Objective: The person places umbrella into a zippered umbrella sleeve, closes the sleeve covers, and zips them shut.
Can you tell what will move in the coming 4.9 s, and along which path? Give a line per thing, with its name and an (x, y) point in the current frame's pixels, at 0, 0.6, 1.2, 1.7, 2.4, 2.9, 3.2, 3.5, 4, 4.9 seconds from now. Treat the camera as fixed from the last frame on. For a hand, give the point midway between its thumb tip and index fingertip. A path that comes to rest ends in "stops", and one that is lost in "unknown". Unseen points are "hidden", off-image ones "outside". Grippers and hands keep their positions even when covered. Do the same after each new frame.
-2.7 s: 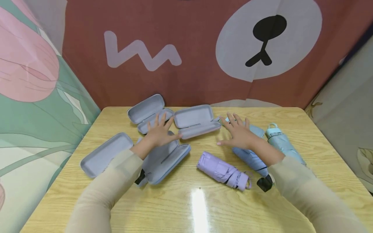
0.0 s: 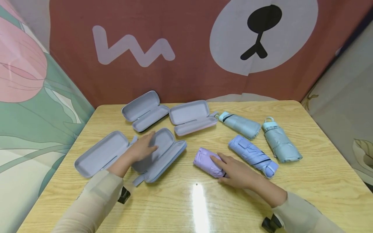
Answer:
blue zippered umbrella case: (159, 155) (158, 156) (160, 156) (161, 154) (162, 155) (163, 158) (164, 158) (165, 158) (169, 158) (175, 157)
folded purple umbrella: (218, 166) (218, 166) (218, 166) (218, 166) (218, 164) (216, 161) (215, 159) (213, 157) (208, 158) (200, 160)
left hand: (157, 138) (150, 138) (151, 139) (153, 137) (155, 137) (157, 138) (159, 138) (163, 137) (167, 136) (175, 135)
right hand: (216, 168) (218, 170) (219, 168) (221, 168) (221, 167) (220, 164) (220, 162) (218, 160) (214, 160) (205, 162)

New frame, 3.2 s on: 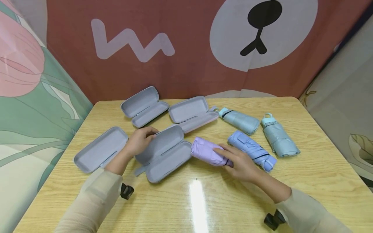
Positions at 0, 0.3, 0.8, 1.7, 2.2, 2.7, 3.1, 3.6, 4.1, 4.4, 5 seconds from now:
blue zippered umbrella case: (164, 153) (166, 153) (170, 153) (175, 152) (179, 152) (182, 152) (184, 153) stops
folded purple umbrella: (216, 154) (213, 152) (209, 153) (201, 155) (198, 156) (193, 158) (191, 160) (189, 162) stops
left hand: (159, 134) (163, 133) (167, 132) (175, 131) (178, 132) (182, 132) stops
right hand: (220, 158) (218, 155) (214, 156) (205, 157) (202, 158) (198, 160) (196, 162) (194, 163) stops

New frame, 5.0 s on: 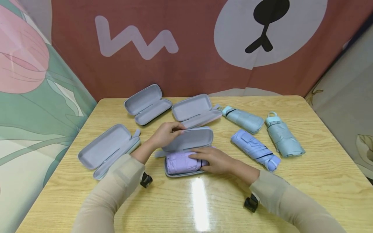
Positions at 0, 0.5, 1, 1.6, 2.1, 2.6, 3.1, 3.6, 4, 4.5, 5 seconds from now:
blue zippered umbrella case: (189, 152) (190, 152) (190, 153) (190, 153) (190, 153) (190, 153) (189, 155) (191, 157) (191, 158) stops
left hand: (186, 131) (183, 132) (182, 133) (183, 133) (182, 135) (176, 136) (178, 141) (180, 148) (183, 154) (186, 158) (187, 161)
right hand: (196, 162) (207, 157) (214, 152) (214, 149) (213, 146) (215, 138) (215, 136) (214, 137) (213, 139) (211, 145) (210, 150)

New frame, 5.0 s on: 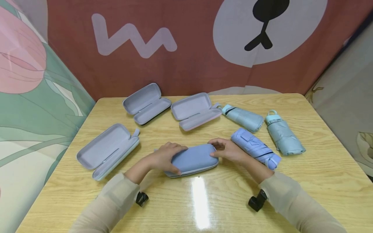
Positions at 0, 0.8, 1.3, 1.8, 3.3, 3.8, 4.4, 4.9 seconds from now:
left hand: (186, 160) (191, 160) (191, 160) (191, 160) (191, 154) (191, 152) (188, 157) (187, 164)
right hand: (210, 149) (211, 145) (213, 148) (216, 149) (221, 150) (221, 154) (220, 152) (220, 147)

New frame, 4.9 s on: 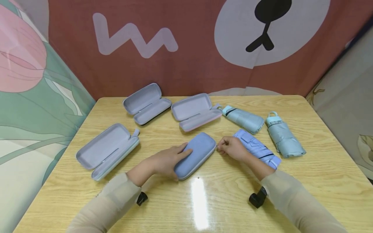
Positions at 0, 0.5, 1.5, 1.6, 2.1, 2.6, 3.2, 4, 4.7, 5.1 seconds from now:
blue zippered umbrella case: (194, 156) (195, 156) (199, 157) (199, 157) (201, 158) (201, 158) (200, 156) (197, 153) stops
left hand: (187, 165) (192, 167) (200, 167) (200, 168) (203, 170) (206, 173) (209, 171) (209, 165) (206, 158) (202, 156)
right hand: (220, 148) (219, 150) (217, 154) (217, 154) (216, 152) (213, 148) (216, 153) (221, 161) (223, 160) (223, 156)

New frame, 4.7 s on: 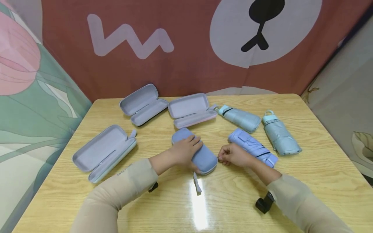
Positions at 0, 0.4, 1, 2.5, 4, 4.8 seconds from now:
blue zippered umbrella case: (194, 151) (193, 153) (192, 156) (187, 156) (186, 165) (182, 173)
left hand: (203, 157) (199, 156) (194, 157) (192, 156) (191, 165) (187, 171)
right hand: (221, 160) (220, 155) (219, 155) (213, 170) (210, 184) (211, 188)

